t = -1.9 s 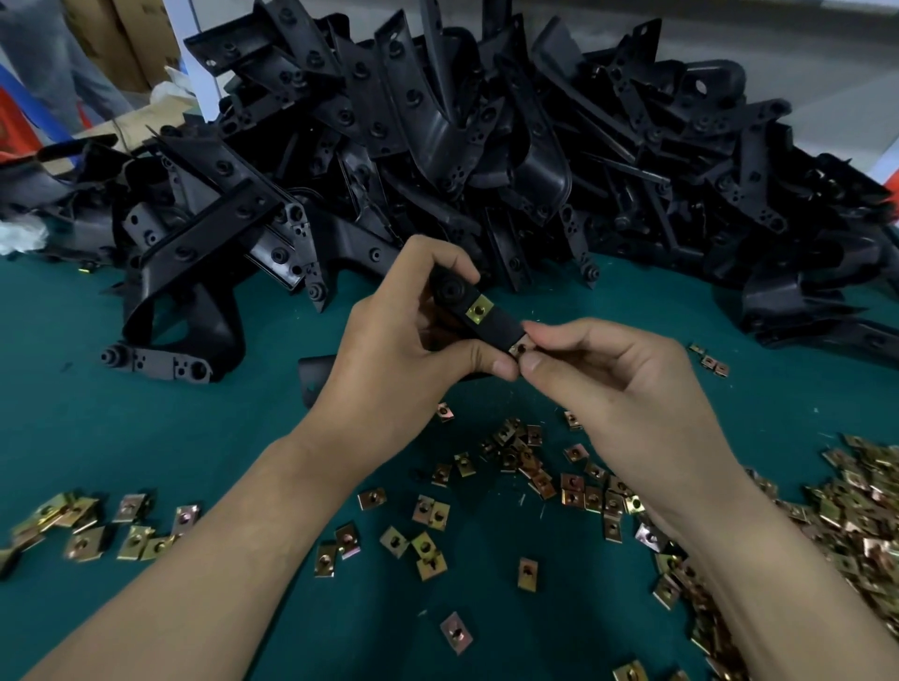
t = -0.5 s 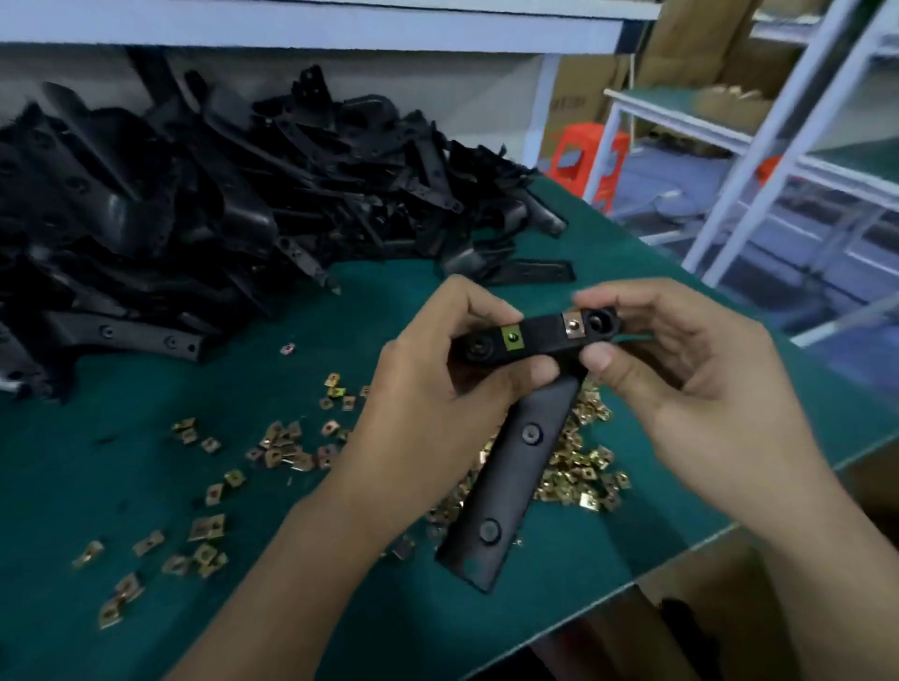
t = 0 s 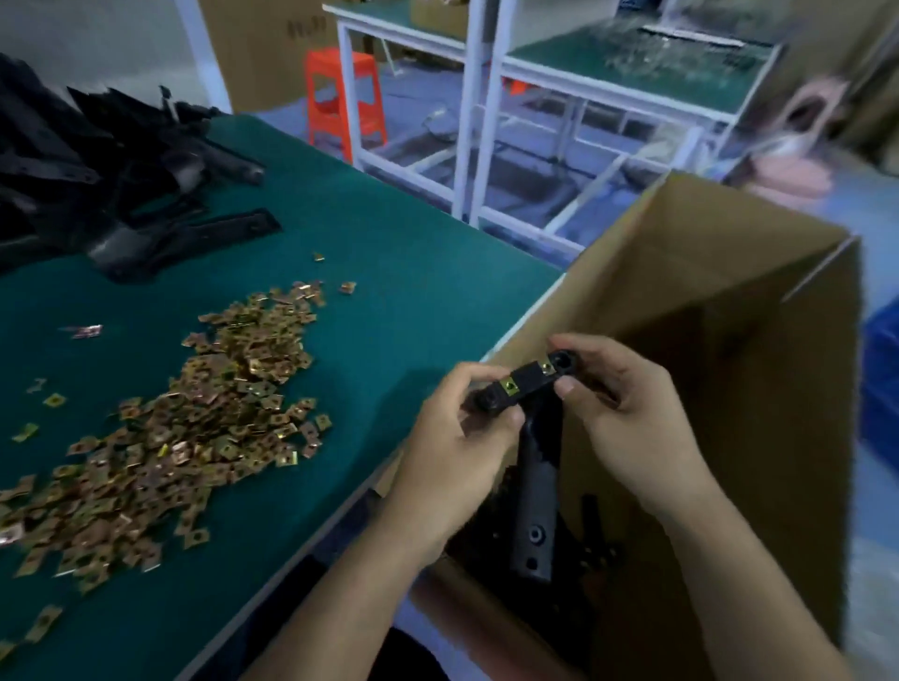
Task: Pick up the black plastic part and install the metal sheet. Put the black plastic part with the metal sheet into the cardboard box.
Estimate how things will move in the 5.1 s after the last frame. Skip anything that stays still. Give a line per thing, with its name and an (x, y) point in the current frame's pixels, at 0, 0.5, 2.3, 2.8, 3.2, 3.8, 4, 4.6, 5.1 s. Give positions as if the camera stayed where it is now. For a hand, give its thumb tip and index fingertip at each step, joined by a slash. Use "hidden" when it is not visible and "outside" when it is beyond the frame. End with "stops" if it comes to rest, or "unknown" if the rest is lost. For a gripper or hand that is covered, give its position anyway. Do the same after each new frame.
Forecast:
black plastic bracket: (539, 435) (540, 526) hidden hidden hidden hidden hidden hidden hidden
left hand: (517, 411)/(521, 383) (522, 469)/(529, 437) unknown
right hand: (558, 382)/(547, 345) (587, 436)/(560, 385) outside outside outside outside outside outside outside

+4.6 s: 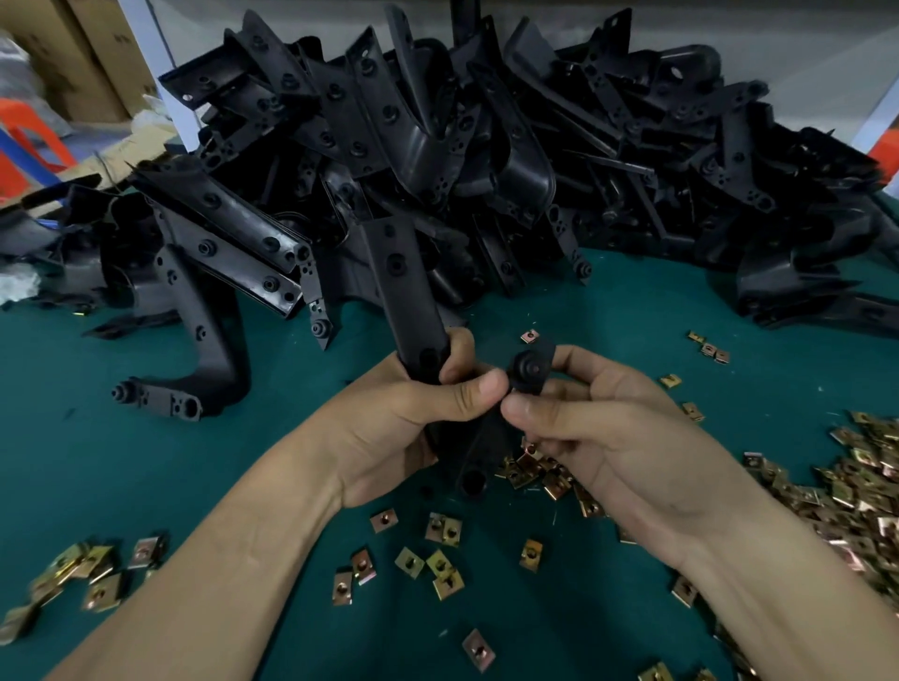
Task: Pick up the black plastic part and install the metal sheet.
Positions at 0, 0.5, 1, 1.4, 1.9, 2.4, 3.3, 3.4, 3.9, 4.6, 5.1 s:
black plastic bracket: (427, 351) (346, 309) (378, 313) (379, 314) (385, 318) (392, 323) (394, 322) (397, 325) (377, 310) (380, 309) (384, 320)
copper-colored metal clip: (473, 324) (439, 295) (475, 306) (479, 308) (485, 309) (491, 315) (498, 316) (503, 324) (476, 299) (479, 319) (484, 305)
gold metal clip: (531, 555) (528, 555) (509, 383) (505, 381) (499, 379) (489, 379) (490, 377) (490, 383) (505, 377) (514, 515) (514, 515)
gold metal clip: (451, 531) (451, 531) (451, 531) (451, 531) (451, 531) (451, 531) (451, 531) (451, 531) (451, 531) (462, 519) (498, 374)
left hand: (505, 383)/(435, 383) (414, 302)/(378, 306) (453, 354)/(404, 322) (459, 354)/(411, 324) (469, 355)/(419, 328) (479, 364)/(417, 335) (476, 360)/(420, 335) (485, 367)/(422, 339) (464, 345)/(407, 324) (459, 350)/(423, 313) (464, 355)/(415, 331)
right hand: (502, 419)/(505, 363) (519, 595)/(506, 543) (527, 402)/(510, 385) (519, 392)/(497, 368) (516, 398)/(490, 376) (494, 386)/(476, 378) (498, 383)/(473, 386) (494, 390)/(475, 393) (515, 384)/(495, 386) (454, 519)/(450, 518) (505, 390)/(502, 370)

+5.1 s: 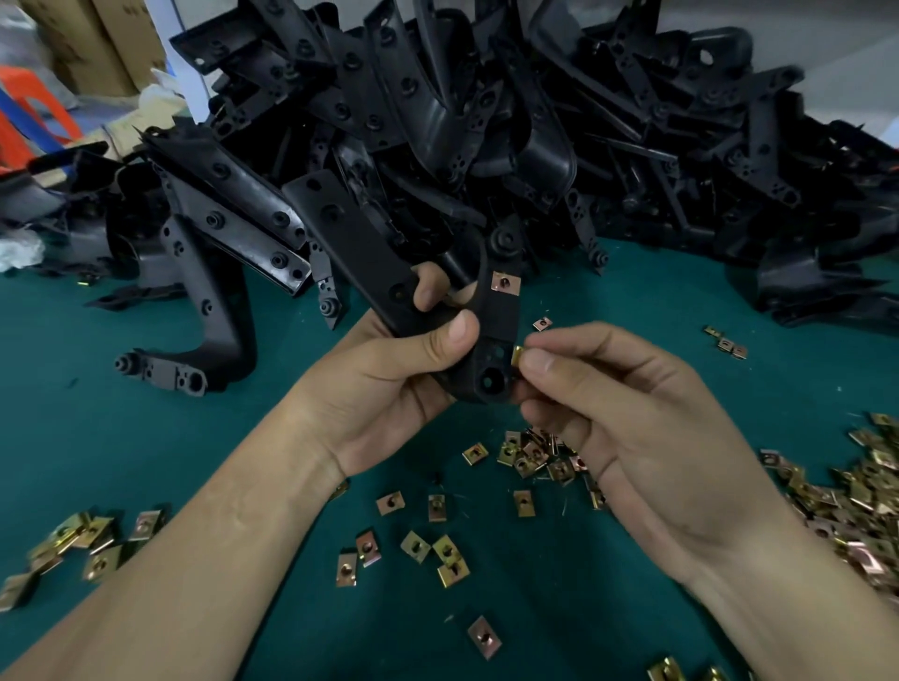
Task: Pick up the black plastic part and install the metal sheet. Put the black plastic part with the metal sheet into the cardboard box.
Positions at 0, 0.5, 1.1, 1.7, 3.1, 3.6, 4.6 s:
black plastic bracket: (400, 295) (407, 301) (427, 311) (569, 337) hidden hidden hidden
black plastic bracket: (218, 315) (218, 315) (218, 315) (218, 315) (218, 315) (218, 315) (317, 206)
copper-colored metal clip: (506, 284) (511, 289) (530, 304) (723, 329) hidden hidden hidden
gold metal clip: (518, 355) (521, 360) (643, 386) (785, 417) hidden hidden hidden
left hand: (484, 334)/(430, 309) (493, 346)/(434, 318) (520, 352)/(449, 331) (678, 387)/(596, 369) unknown
right hand: (526, 372)/(523, 352) (526, 377)/(526, 358) (517, 379)/(529, 338) (708, 420)/(718, 333) unknown

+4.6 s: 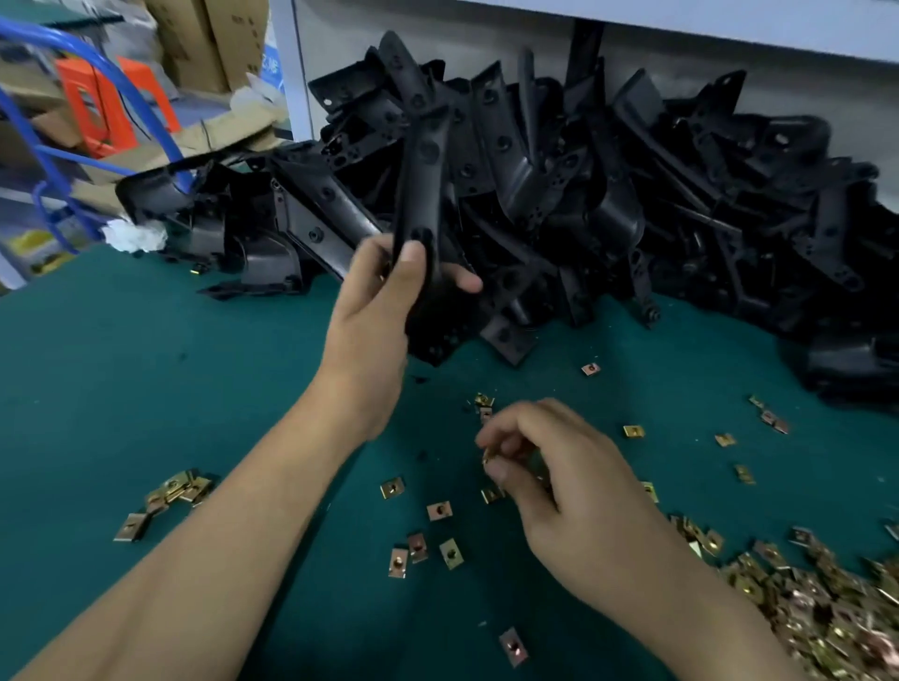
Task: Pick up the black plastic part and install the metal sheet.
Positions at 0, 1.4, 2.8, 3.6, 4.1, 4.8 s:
black plastic bracket: (423, 246) (473, 424) (477, 434) (451, 408) (460, 429) (468, 436)
yellow-gold metal clip: (489, 456) (552, 375) hidden (487, 320) (504, 346) (518, 367)
left hand: (411, 247)/(423, 264) (528, 359)/(546, 334) (534, 379)/(544, 348) (503, 341)/(489, 325) (518, 407)/(521, 338) (529, 447)/(538, 358)
right hand: (490, 462)/(477, 450) (571, 380)/(548, 356) (554, 380)/(526, 365) (517, 418)/(520, 415) (563, 402)/(556, 369) (529, 431)/(535, 403)

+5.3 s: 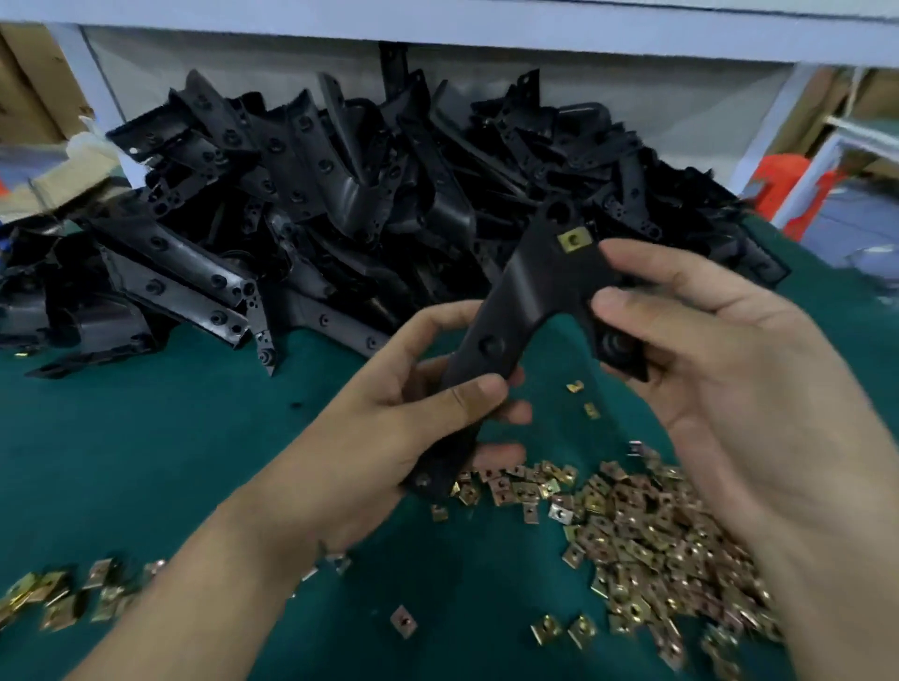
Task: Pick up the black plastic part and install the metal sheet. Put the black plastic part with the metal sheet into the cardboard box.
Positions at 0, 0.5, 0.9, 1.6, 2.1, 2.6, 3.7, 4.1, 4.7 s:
black plastic bracket: (499, 337) outside outside hidden hidden hidden hidden hidden hidden
black plastic bracket: (320, 317) (320, 317) (320, 317) (320, 317) (313, 323) (349, 295) (347, 276) (353, 306) (367, 332)
yellow-gold metal clip: (575, 239) outside hidden hidden hidden hidden hidden hidden hidden
yellow-gold metal clip: hidden hidden hidden hidden (405, 460) (401, 462) (440, 337) (454, 340) (453, 345)
left hand: (500, 391)/(510, 328) outside outside (416, 361)/(406, 331) (268, 340)/(252, 329) (299, 309)/(299, 291) (394, 329)/(404, 316) (412, 327)/(426, 322) (423, 349)/(425, 316)
right hand: (605, 308)/(595, 254) outside outside (605, 489)/(590, 447) (404, 459)/(400, 456) (400, 462)/(388, 441) (454, 352)/(448, 327) (465, 348)/(457, 328) (465, 346)/(462, 326)

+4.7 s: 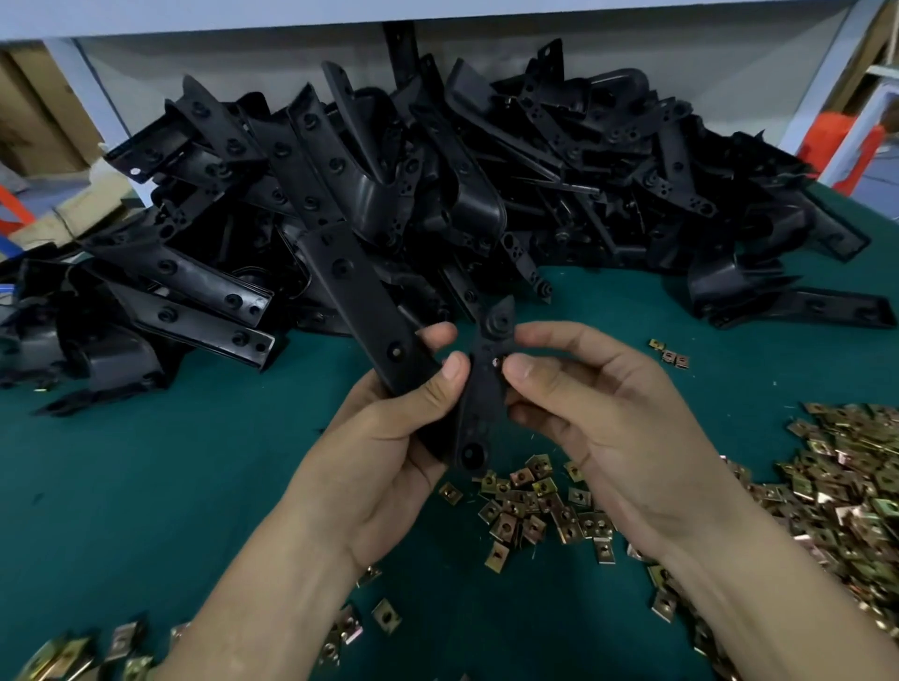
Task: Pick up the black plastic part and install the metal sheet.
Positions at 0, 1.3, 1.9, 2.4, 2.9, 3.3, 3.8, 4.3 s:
black plastic bracket: (395, 351) (319, 359) (343, 362) (349, 362) (365, 368) (371, 371) (384, 369) outside
yellow-gold metal clip: (499, 362) (413, 326) (439, 336) (443, 333) (465, 332) (463, 337) (493, 306) outside
copper-colored metal clip: hidden hidden (464, 388) (462, 395) (486, 389) (476, 390) (527, 374) outside
left hand: (465, 371)/(461, 329) (399, 361)/(361, 351) (432, 380)/(395, 361) (433, 379)/(397, 358) (460, 388)/(414, 371) (459, 388)/(417, 374) (472, 352)/(437, 369) outside
right hand: (515, 364)/(507, 337) (452, 438)/(452, 425) (484, 402)/(462, 369) (481, 406)/(472, 377) (499, 401)/(497, 358) (466, 402)/(485, 373) (498, 406)/(509, 366) outside

